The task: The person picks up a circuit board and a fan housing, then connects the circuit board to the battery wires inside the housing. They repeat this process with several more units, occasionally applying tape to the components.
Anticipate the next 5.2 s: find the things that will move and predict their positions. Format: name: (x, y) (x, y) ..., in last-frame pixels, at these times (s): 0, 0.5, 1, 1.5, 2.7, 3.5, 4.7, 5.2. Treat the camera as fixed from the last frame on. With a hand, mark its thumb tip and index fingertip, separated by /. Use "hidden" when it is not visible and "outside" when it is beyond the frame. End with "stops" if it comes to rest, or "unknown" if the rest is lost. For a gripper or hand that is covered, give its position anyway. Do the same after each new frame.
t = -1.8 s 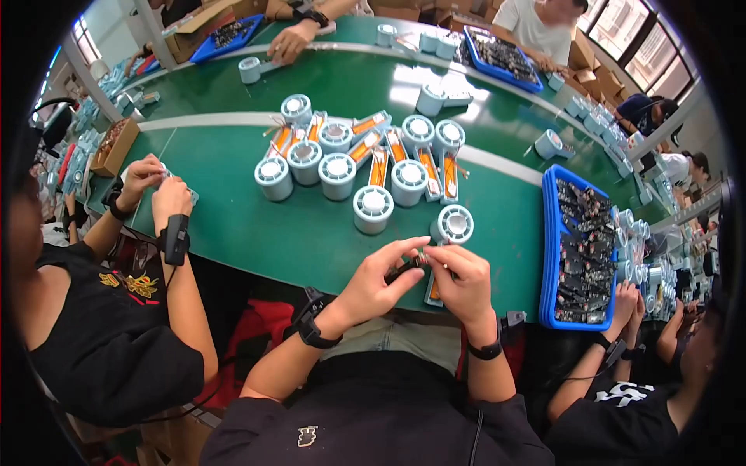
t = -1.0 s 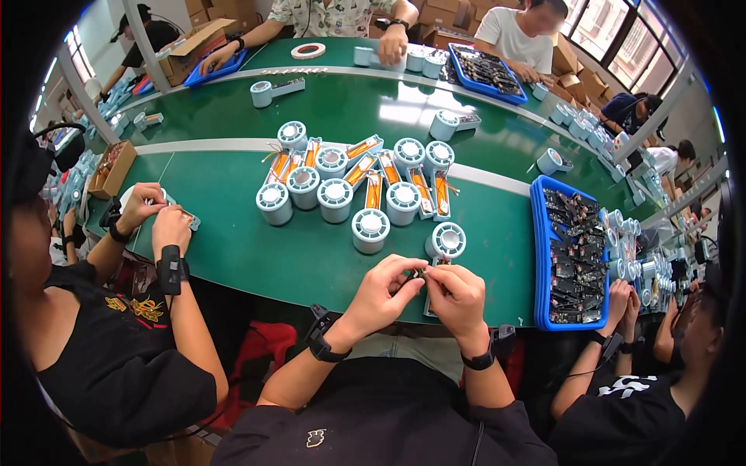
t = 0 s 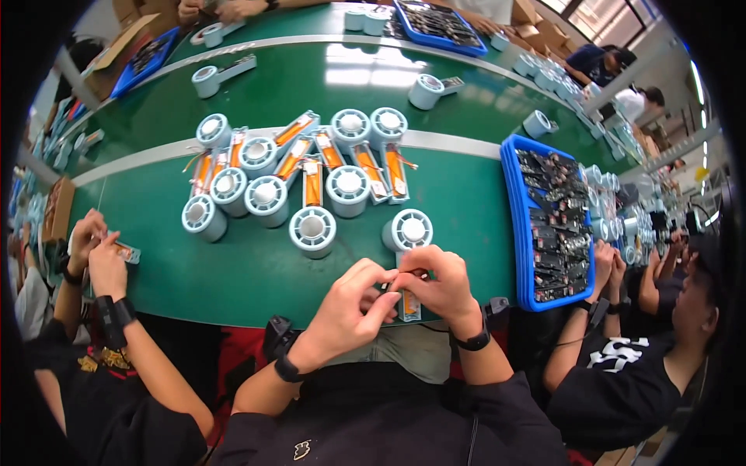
black circuit board: (385, 287) (367, 295) (380, 282) (385, 282) (411, 265) (412, 264) (410, 273) (433, 278)
left hand: (395, 296)/(397, 280) (374, 301)/(389, 276) (375, 289)/(389, 265) (376, 288)/(388, 269) (407, 277)/(417, 254) (420, 278)/(419, 256) (413, 291)/(410, 273) (438, 290)/(430, 283)
right hand: (396, 273)/(401, 255) (408, 288)/(412, 273) (397, 278)/(393, 271) (404, 281)/(396, 269) (418, 255)/(419, 250) (428, 254)/(427, 250) (419, 262)/(434, 261) (442, 285)/(448, 286)

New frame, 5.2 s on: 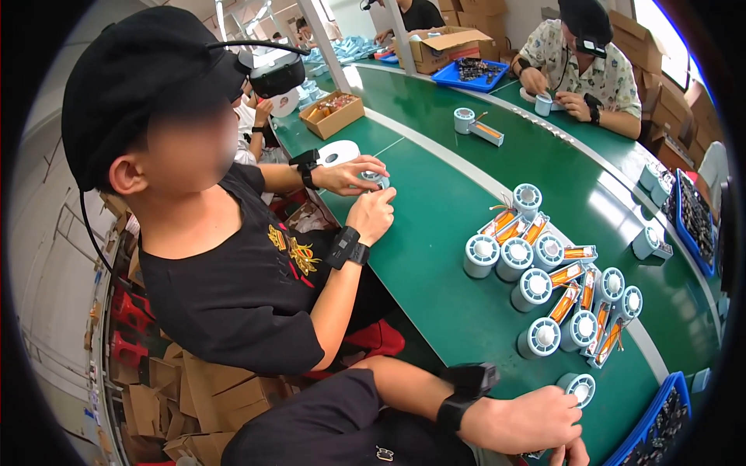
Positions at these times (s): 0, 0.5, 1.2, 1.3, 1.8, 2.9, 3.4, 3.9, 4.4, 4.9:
black circuit board: (556, 432) (562, 447) (575, 431) (571, 437) (575, 432) (576, 419) (577, 425) (577, 431) (577, 439) (576, 427)
left hand: (549, 441)/(550, 432) (557, 425)/(557, 424) (560, 429)/(567, 417) (560, 434)/(563, 421) (559, 435)/(562, 421) (558, 412)/(567, 406) (561, 420)/(564, 412) (568, 422)/(570, 414) (563, 415)/(569, 408) (565, 407)/(571, 400)
right hand: (555, 440)/(555, 445) (557, 437)/(559, 433) (559, 439)/(572, 440) (551, 444)/(567, 446) (559, 441)/(569, 444) (565, 429)/(573, 412) (562, 431)/(568, 419) (573, 427)/(578, 416) (572, 427)/(583, 415) (575, 414)/(585, 404)

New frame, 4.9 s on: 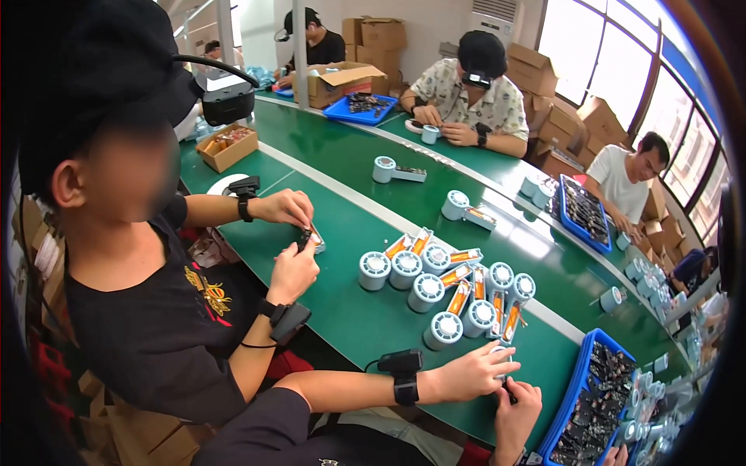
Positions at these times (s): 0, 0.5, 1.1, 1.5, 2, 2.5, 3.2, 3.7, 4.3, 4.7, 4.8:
light blue fan housing: (501, 359) (512, 382) (612, 313) (580, 291) (584, 299) stops
black circuit board: (509, 391) (517, 401) (628, 323) (592, 294) (603, 308) stops
light blue fan housing: (464, 210) (464, 210) (464, 210) (464, 210) (543, 253) (499, 401) (496, 382) (503, 371) stops
left hand: (492, 386)/(496, 379) (491, 383)/(492, 381) (570, 311)/(569, 310) (564, 289)/(557, 282) (508, 247)/(511, 235) (505, 393)/(503, 387) (492, 396)/(500, 386) (439, 393)/(452, 385) (458, 388)/(473, 357) stops
right hand: (505, 389)/(510, 378) (502, 398)/(502, 382) (521, 397)/(536, 385) (498, 396)/(503, 388) (495, 393)/(506, 381) (610, 396)/(614, 385) (596, 360)/(596, 353) (614, 377)/(615, 371) (471, 417)/(481, 414) (475, 407)/(483, 404) (478, 403)/(485, 400)

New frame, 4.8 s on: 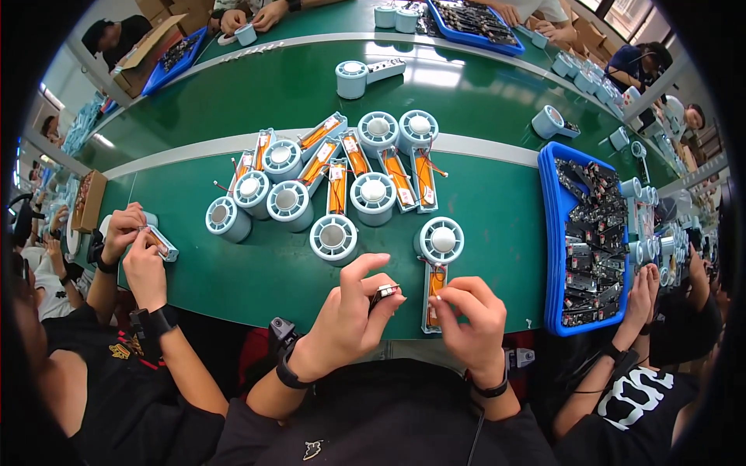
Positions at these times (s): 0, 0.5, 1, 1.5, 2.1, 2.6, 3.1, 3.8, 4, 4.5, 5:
black circuit board: (384, 292) (385, 279) (394, 268) (401, 275) (419, 277) (434, 278) (424, 282) (424, 283) (421, 280) (425, 289) (404, 289)
left hand: (395, 297)/(386, 256) (397, 289)/(395, 238) (398, 276)/(400, 248) (399, 282)/(413, 260) (417, 282)/(432, 248) (429, 290)/(443, 254) (428, 295)/(432, 266) (432, 295)/(435, 269) (432, 296)/(435, 266) (442, 305)/(448, 282) (420, 296)/(429, 271)
right hand: (435, 301)/(440, 296) (436, 302)/(434, 293) (465, 267)/(464, 258) (427, 280)/(425, 271) (440, 272)/(435, 266) (450, 266)/(444, 264) (439, 276)/(433, 268) (448, 275)/(450, 274) (441, 272)/(440, 268) (450, 275)/(467, 269) (432, 291)/(435, 286)

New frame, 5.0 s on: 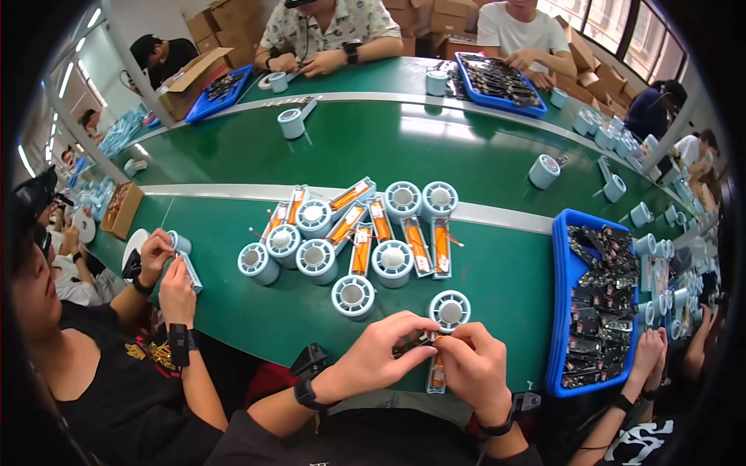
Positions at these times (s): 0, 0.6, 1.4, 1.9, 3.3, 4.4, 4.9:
black circuit board: (413, 343) (413, 338) (431, 345) (440, 353) (433, 320) (421, 310) (416, 311)
left hand: (427, 350)/(437, 328) (426, 350)/(434, 323) (425, 354)/(439, 326) (433, 350)/(445, 334) (423, 329)/(434, 300) (420, 358)/(437, 340) (418, 355)/(437, 342)
right hand: (439, 346)/(442, 343) (464, 336)/(460, 329) (442, 342)/(441, 336) (444, 351)/(443, 345) (442, 356)/(436, 345) (439, 354)/(446, 341) (441, 364)/(453, 328)

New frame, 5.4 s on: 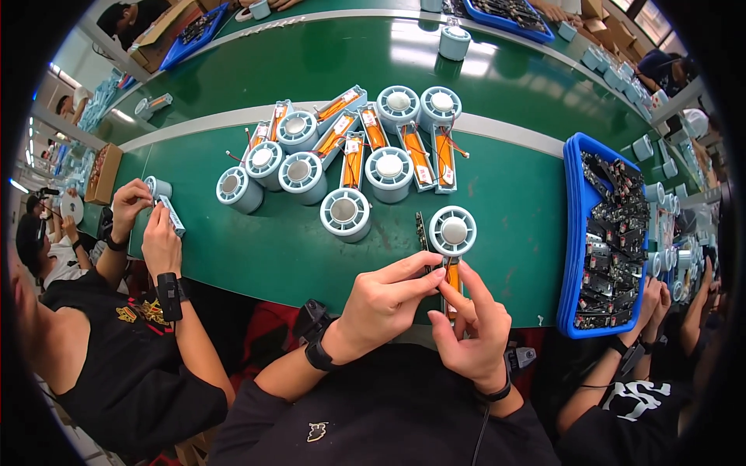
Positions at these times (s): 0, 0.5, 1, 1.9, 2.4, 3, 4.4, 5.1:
light blue fan housing: (452, 248) (452, 248) (452, 248) (454, 251) (452, 250) (450, 241) (411, 38) (392, 66)
black circuit board: (422, 239) (401, 252) (466, 300) (489, 260) (488, 277) (486, 280) (435, 38) (407, 54)
left hand: (421, 285)/(444, 269) (423, 297)/(440, 270) (443, 329)/(465, 289) (467, 272)/(464, 265) (455, 268)/(457, 262) (443, 272)/(446, 259) (401, 52)/(400, 49) (239, 92)/(244, 75)
right hand: (440, 310)/(457, 260) (462, 292)/(462, 281) (453, 318)/(469, 310) (495, 265)/(505, 273) (485, 277)/(490, 266) (479, 286)/(487, 263) (506, 284)/(506, 257) (496, 282)/(492, 270)

